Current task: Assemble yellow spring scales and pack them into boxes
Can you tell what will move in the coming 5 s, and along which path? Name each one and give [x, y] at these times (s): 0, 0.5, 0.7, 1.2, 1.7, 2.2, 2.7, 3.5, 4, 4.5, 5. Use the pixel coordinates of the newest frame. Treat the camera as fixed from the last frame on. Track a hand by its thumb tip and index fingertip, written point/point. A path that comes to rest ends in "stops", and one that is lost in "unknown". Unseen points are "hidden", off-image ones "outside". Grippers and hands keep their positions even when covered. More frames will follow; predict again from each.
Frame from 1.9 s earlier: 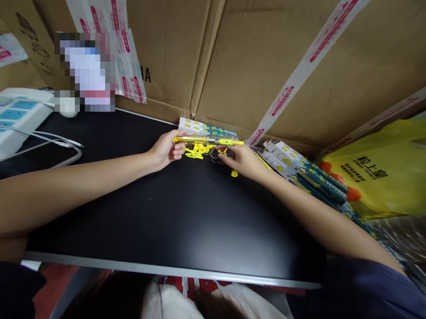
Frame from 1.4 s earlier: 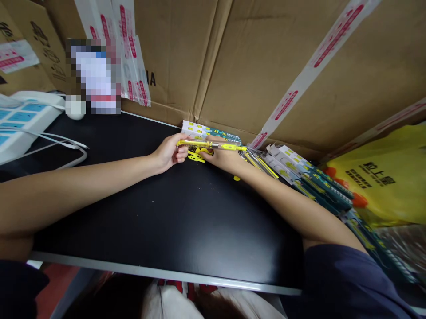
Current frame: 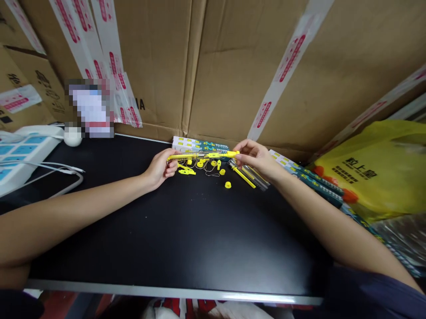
yellow tube end cap: [235, 153] [231, 157] [228, 157] [229, 157] [230, 155] [229, 157] [227, 161] [225, 158] [223, 158] [225, 157] [227, 164]
right hand: [233, 157]/[237, 152] [230, 159]/[233, 155] [230, 158]/[232, 156] [231, 156]/[232, 154] [230, 162]/[235, 153] [226, 164]/[230, 155] [227, 155]/[229, 156] [225, 161]/[227, 154] [224, 158]/[229, 163] [228, 154]/[232, 160] [225, 152]/[232, 172]

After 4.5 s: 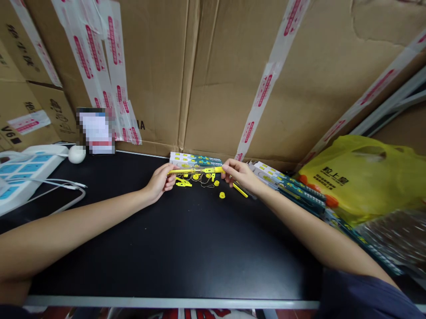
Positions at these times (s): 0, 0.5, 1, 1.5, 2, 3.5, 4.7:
right hand: [221, 167]/[225, 173] [218, 165]/[226, 183] [217, 172]/[223, 172] [218, 174]/[223, 167] stops

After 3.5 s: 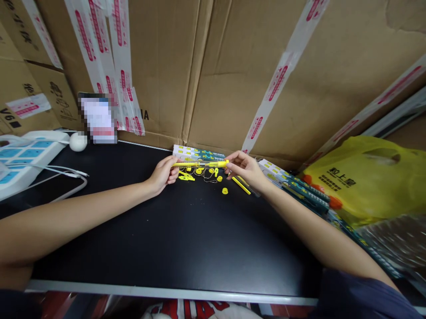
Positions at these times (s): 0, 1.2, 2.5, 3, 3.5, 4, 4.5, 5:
yellow tube end cap: [223, 164] [224, 163] [222, 173] [222, 169] [221, 169] [221, 162] stops
small yellow adjusting nut: [225, 191] [225, 191] [225, 191] [225, 191] [225, 191] [225, 191] [228, 167] [229, 163]
right hand: [225, 165]/[227, 162] [223, 168]/[225, 162] [221, 166]/[224, 170] [225, 163]/[224, 167] [223, 168]/[229, 167] [223, 182]/[227, 181] [224, 176]/[224, 171] [229, 164]/[231, 161]

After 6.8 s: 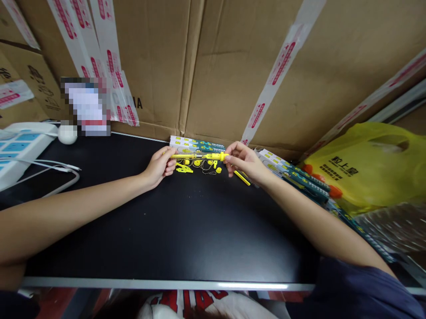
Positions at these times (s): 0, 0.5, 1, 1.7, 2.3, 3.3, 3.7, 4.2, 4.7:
right hand: [224, 157]/[229, 155] [224, 159]/[230, 154] [223, 162]/[230, 155] [223, 157]/[228, 159] [225, 154]/[229, 164] [225, 154]/[228, 166] [225, 159]/[228, 159] [225, 154]/[227, 162] [225, 156]/[228, 165]

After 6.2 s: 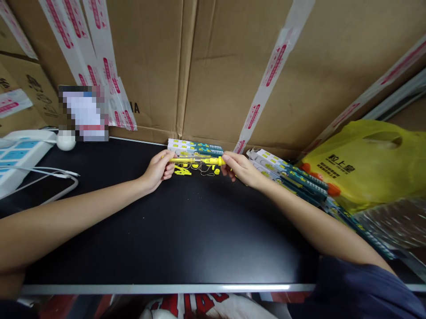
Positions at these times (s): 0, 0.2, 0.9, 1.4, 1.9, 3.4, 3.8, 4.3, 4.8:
right hand: [222, 156]/[225, 168] [221, 160]/[224, 163] [221, 157]/[225, 168] [222, 156]/[225, 170] [222, 157]/[225, 169] [220, 160]/[223, 153] [221, 156]/[223, 155] stops

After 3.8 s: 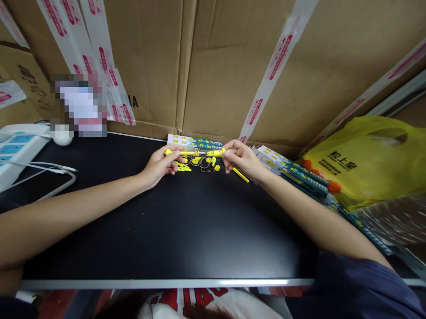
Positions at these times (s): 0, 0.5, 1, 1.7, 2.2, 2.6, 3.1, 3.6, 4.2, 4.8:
yellow spring scale with clear tube: [195, 153] [195, 154] [194, 154] [194, 154] [195, 154] [195, 153] [195, 155] [200, 163] [195, 155] [197, 153]
small yellow adjusting nut: [226, 153] [226, 155] [225, 154] [225, 154] [224, 155] [225, 153] [224, 156] [232, 166] [226, 156] [229, 152]
right hand: [222, 153]/[224, 151] [221, 154]/[225, 152] [220, 155]/[222, 153] [219, 159]/[222, 153] [218, 160]/[222, 154] [219, 158]/[222, 153] [219, 159]/[221, 153] [216, 162]/[218, 163] [225, 155]/[229, 150] [222, 158]/[224, 150]

